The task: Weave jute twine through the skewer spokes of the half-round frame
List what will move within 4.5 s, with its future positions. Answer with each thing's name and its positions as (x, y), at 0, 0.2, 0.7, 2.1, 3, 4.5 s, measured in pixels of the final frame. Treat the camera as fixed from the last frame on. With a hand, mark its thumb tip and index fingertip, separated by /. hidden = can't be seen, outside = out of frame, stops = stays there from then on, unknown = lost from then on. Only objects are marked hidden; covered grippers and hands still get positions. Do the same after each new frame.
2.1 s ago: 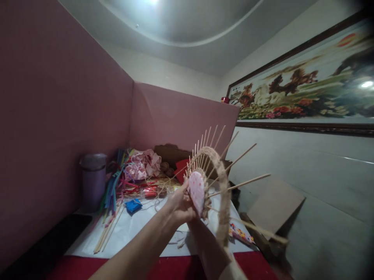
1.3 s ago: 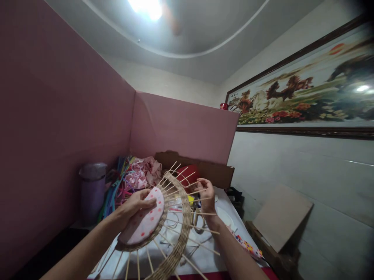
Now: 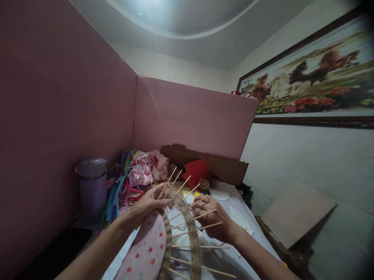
half-round skewer frame with pink dotted center: (165, 241) (166, 242) (163, 251) stops
jute twine strand: (191, 204) (201, 198) (218, 179) (188, 195) (184, 213) (192, 212)
left hand: (172, 201)/(175, 187) (172, 203)/(174, 188) (170, 210)/(172, 197) stops
right hand: (197, 214)/(195, 223) (201, 206)/(202, 209) (226, 186)/(227, 187) (195, 191)/(190, 196) (185, 221)/(182, 217) (197, 214)/(192, 215)

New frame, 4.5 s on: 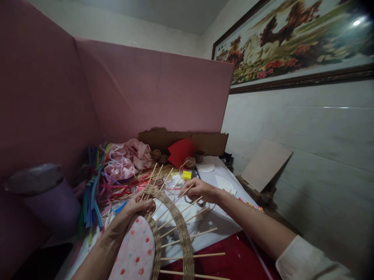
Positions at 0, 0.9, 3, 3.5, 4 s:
half-round skewer frame with pink dotted center: (154, 243) (153, 242) (168, 222) stops
jute twine strand: (179, 194) (181, 207) (187, 191) (184, 188) (189, 184)
left hand: (154, 201)/(157, 186) (152, 201)/(152, 193) (152, 190)/(159, 184) (152, 196)/(157, 188) (151, 195)/(150, 190)
right hand: (184, 195)/(180, 197) (186, 210)/(184, 209) (180, 203)/(186, 206) (184, 191)/(183, 191) (188, 185)/(192, 191)

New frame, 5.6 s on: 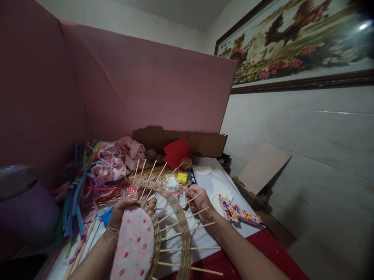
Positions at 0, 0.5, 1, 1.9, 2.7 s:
half-round skewer frame with pink dotted center: (154, 236) (156, 235) (153, 234) (149, 232) (138, 229)
jute twine strand: (186, 189) (193, 182) (184, 192) (179, 200) (184, 194)
right hand: (185, 187)/(191, 195) (195, 178)/(197, 184) (186, 195)/(187, 196) (180, 211)/(180, 206) (189, 196)/(189, 199)

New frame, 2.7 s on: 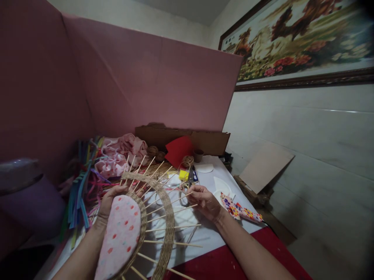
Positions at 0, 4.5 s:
jute twine strand: (186, 191) (177, 205)
right hand: (191, 193)/(191, 196) (179, 207)/(181, 210)

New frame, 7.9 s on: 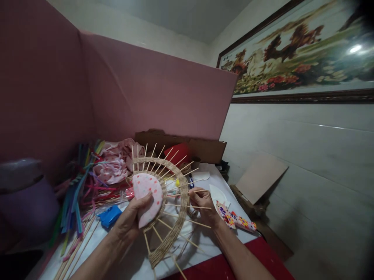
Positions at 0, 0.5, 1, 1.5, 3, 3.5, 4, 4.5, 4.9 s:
half-round skewer frame with pink dotted center: (161, 196) (148, 188) (144, 186) (145, 186) (142, 182) (140, 179) stops
jute twine strand: (191, 193) (183, 194) (181, 194) (177, 202) (172, 207) (170, 206) (168, 209) (165, 212) (162, 214)
left hand: (154, 197)/(156, 194) (141, 191)/(143, 186) (136, 187)/(138, 182) (137, 188)/(139, 182) (134, 186)/(135, 181) (134, 186)/(133, 180) (134, 186)/(134, 180) (132, 185)/(131, 180) (131, 184)/(132, 177)
right hand: (189, 192)/(189, 197) (187, 195)/(183, 198) (185, 198)/(183, 197) (180, 206)/(178, 206) (176, 211)/(171, 210) (175, 213)/(169, 208) (173, 218)/(167, 211) (172, 224)/(164, 220) (169, 222)/(163, 218)

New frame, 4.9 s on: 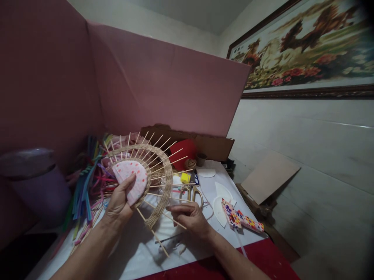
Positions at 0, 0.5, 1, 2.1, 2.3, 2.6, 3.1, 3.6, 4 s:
half-round skewer frame with pink dotted center: (144, 173) (147, 174) (154, 164) (127, 154) (126, 154) (127, 155) (129, 159) (129, 160) (130, 162)
jute twine strand: (167, 208) (171, 208) (179, 204) (177, 205) (174, 204) (172, 207) (168, 206) stops
left hand: (137, 177)/(139, 170) (141, 180)/(142, 173) (144, 177)/(155, 174) (147, 179)/(153, 169) (148, 177)/(156, 169) (150, 178)/(158, 171) (149, 178)/(154, 172) (150, 178)/(154, 174) (149, 180)/(151, 178)
right hand: (174, 216)/(168, 212) (173, 213)/(167, 211) (180, 203)/(174, 209) (182, 207)/(179, 211) (180, 212)/(176, 211) (177, 219)/(171, 216) (174, 221)/(166, 214) (173, 220)/(165, 213) (173, 216)/(165, 214)

